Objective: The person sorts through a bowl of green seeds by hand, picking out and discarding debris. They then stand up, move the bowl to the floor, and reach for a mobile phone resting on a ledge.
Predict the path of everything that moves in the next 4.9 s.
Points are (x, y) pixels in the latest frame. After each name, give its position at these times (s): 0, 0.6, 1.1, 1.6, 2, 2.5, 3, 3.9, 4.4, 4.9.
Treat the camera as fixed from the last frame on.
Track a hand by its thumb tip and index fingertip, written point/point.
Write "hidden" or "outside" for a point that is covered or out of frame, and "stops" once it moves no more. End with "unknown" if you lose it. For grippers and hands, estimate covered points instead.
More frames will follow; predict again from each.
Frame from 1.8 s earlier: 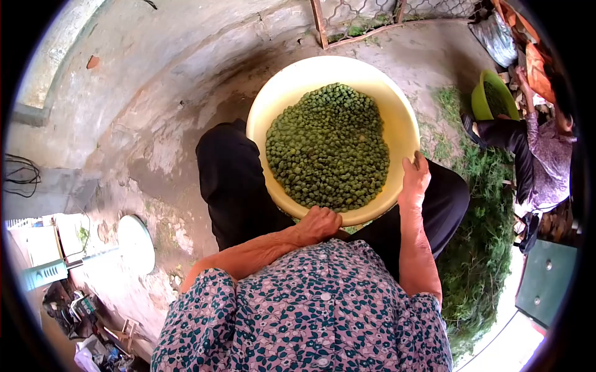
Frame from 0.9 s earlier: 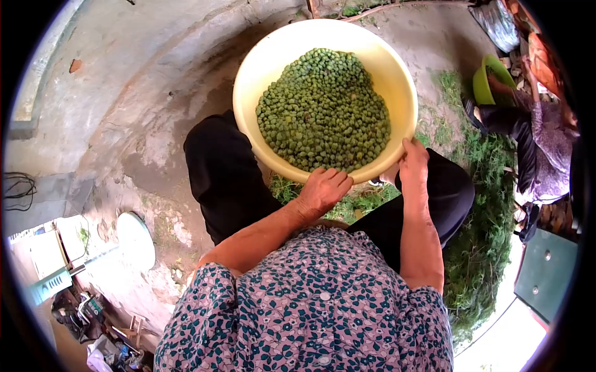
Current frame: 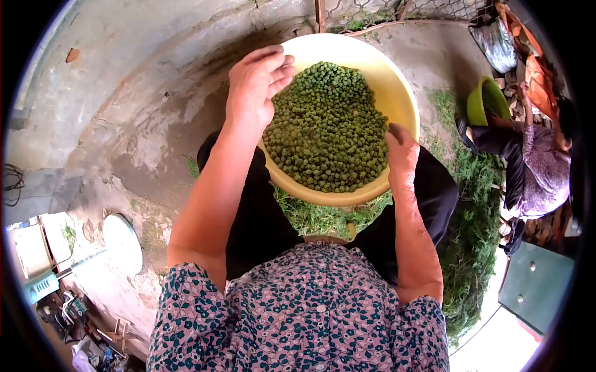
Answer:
left hand: (281, 54)/(281, 51) (277, 21)/(279, 22) (262, 18)/(265, 20) (241, 18)/(245, 18) (241, 15)/(245, 15) (246, 14)/(249, 14) (243, 17)/(247, 17) (288, 46)/(293, 42) (290, 40)/(290, 36) (288, 35)/(287, 35)
right hand: (388, 132)/(391, 125) (342, 94)/(345, 87) (271, 118)/(280, 94) (316, 104)/(315, 100) (292, 83)/(296, 79) (292, 82)/(294, 83) (297, 82)/(296, 82) (323, 51)/(320, 52) (390, 67)/(384, 66) (326, 107)/(333, 96)

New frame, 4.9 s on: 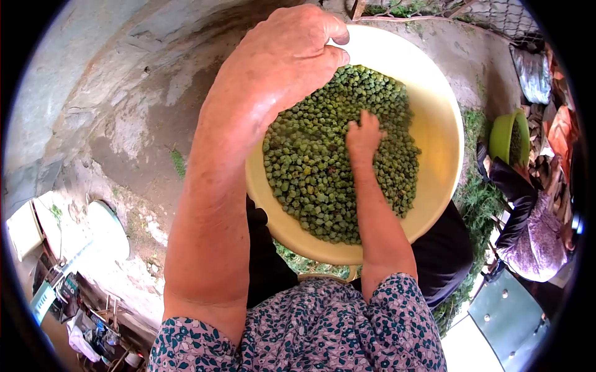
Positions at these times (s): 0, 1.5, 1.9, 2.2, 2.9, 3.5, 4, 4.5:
small green leaf sprig: hidden hidden hidden (373, 124) (465, 116) hidden hidden hidden
left hand: (346, 52)/(340, 43) (360, 56)/(350, 53) (352, 54)/(341, 52) (357, 60)/(344, 60) (347, 56)/(340, 56) (336, 39)/(323, 42) (322, 56)/(307, 54) (336, 46)/(328, 34)
right hand: (352, 124)/(363, 111) (357, 123)/(362, 121) (367, 124)/(368, 122) (372, 124)/(372, 122) (465, 112)/(468, 105) (326, 96)/(331, 95) (327, 92)/(331, 93) (367, 93)/(363, 92)

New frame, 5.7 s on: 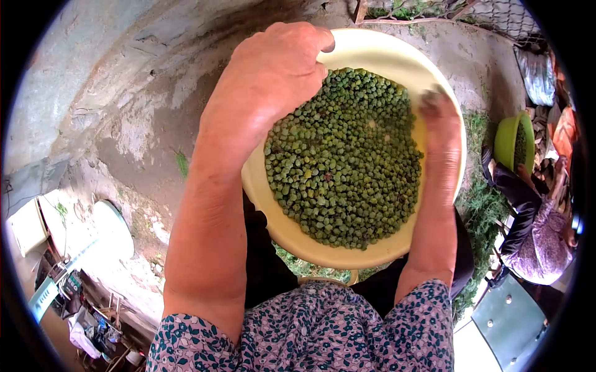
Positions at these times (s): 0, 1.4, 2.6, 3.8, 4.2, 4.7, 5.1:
left hand: (316, 65)/(320, 44) (328, 54)/(321, 37) (328, 52)/(319, 44) (335, 58)/(327, 42) (323, 56)/(318, 39) stops
right hand: (436, 95)/(433, 90) (291, 166)/(291, 156) (308, 183)/(304, 168) (302, 149)/(297, 129) (342, 105)/(341, 96) (311, 96)/(311, 89) (339, 93)/(336, 89)

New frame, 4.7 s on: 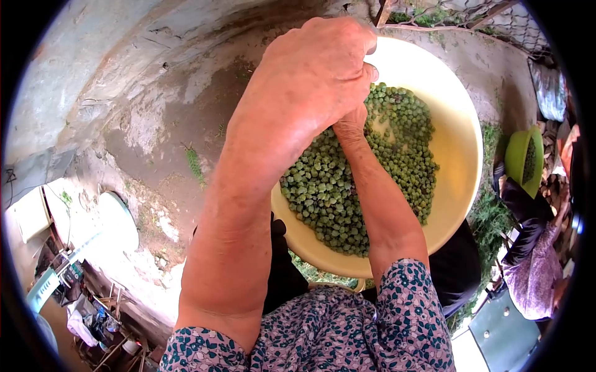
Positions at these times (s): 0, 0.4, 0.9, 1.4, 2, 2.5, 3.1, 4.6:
small green stem scrap: hidden (360, 104) (390, 92) (505, 111) hidden hidden hidden hidden
left hand: (367, 69)/(358, 50) (365, 71)/(358, 54) (381, 97)/(384, 84) (376, 113)/(381, 101) (365, 79)/(359, 58) (372, 78)/(364, 55) (371, 80)/(361, 56) (371, 86)/(364, 63)
right hand: (333, 100)/(334, 94) (365, 102)/(363, 97) (391, 97)/(390, 93) (503, 119)/(507, 111) (368, 96)/(372, 84) (325, 120)/(333, 108) (323, 168)/(328, 161) (337, 214)/(336, 195)

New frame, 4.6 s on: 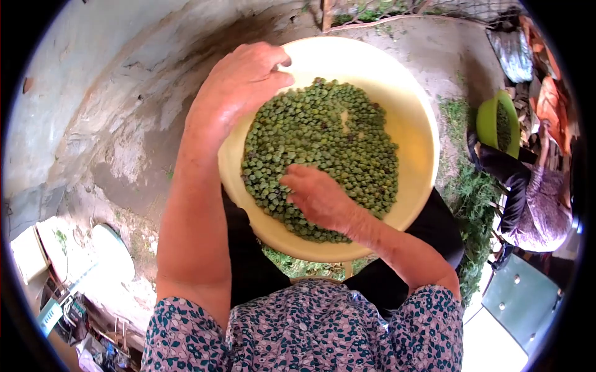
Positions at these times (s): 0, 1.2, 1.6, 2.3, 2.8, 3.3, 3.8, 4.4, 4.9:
yellow plastic basin of green seeds: (329, 149) (337, 152) (333, 148) (331, 146) (326, 175) (325, 176) (327, 177) stops
left hand: (286, 78)/(282, 62) (327, 256)/(328, 251) (325, 256)/(330, 252) (322, 251)/(325, 250) (308, 271)/(307, 270) (298, 210)/(297, 195) (253, 134)/(239, 114) stops
right hand: (293, 197)/(289, 180) (349, 255)/(353, 242) (341, 244)/(345, 238) (352, 252)/(349, 251) (328, 276)/(327, 273) (329, 279)/(328, 273) (370, 170)/(379, 150) (329, 143)/(343, 126) (272, 175)/(279, 150)

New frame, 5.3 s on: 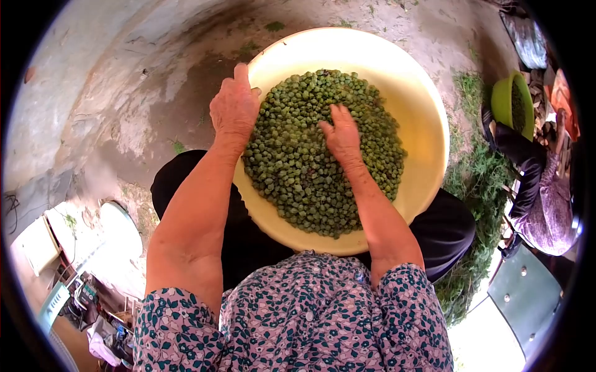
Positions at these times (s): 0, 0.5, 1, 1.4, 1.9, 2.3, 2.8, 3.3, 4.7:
left hand: (257, 92)/(241, 72) (256, 92)/(242, 74) (255, 92)/(242, 76) (271, 100)/(241, 55) (267, 97)/(266, 84) (264, 98)/(263, 87) (264, 95)/(263, 83) (264, 99)/(266, 80) (265, 98)/(264, 88)
right hand: (319, 124)/(333, 105) (338, 89)/(339, 80) (327, 80)/(329, 73) (301, 84)/(300, 83) (283, 89)/(282, 86) (363, 65)/(365, 65) (361, 81)/(359, 78) (346, 73)/(349, 70) (278, 92)/(279, 93)

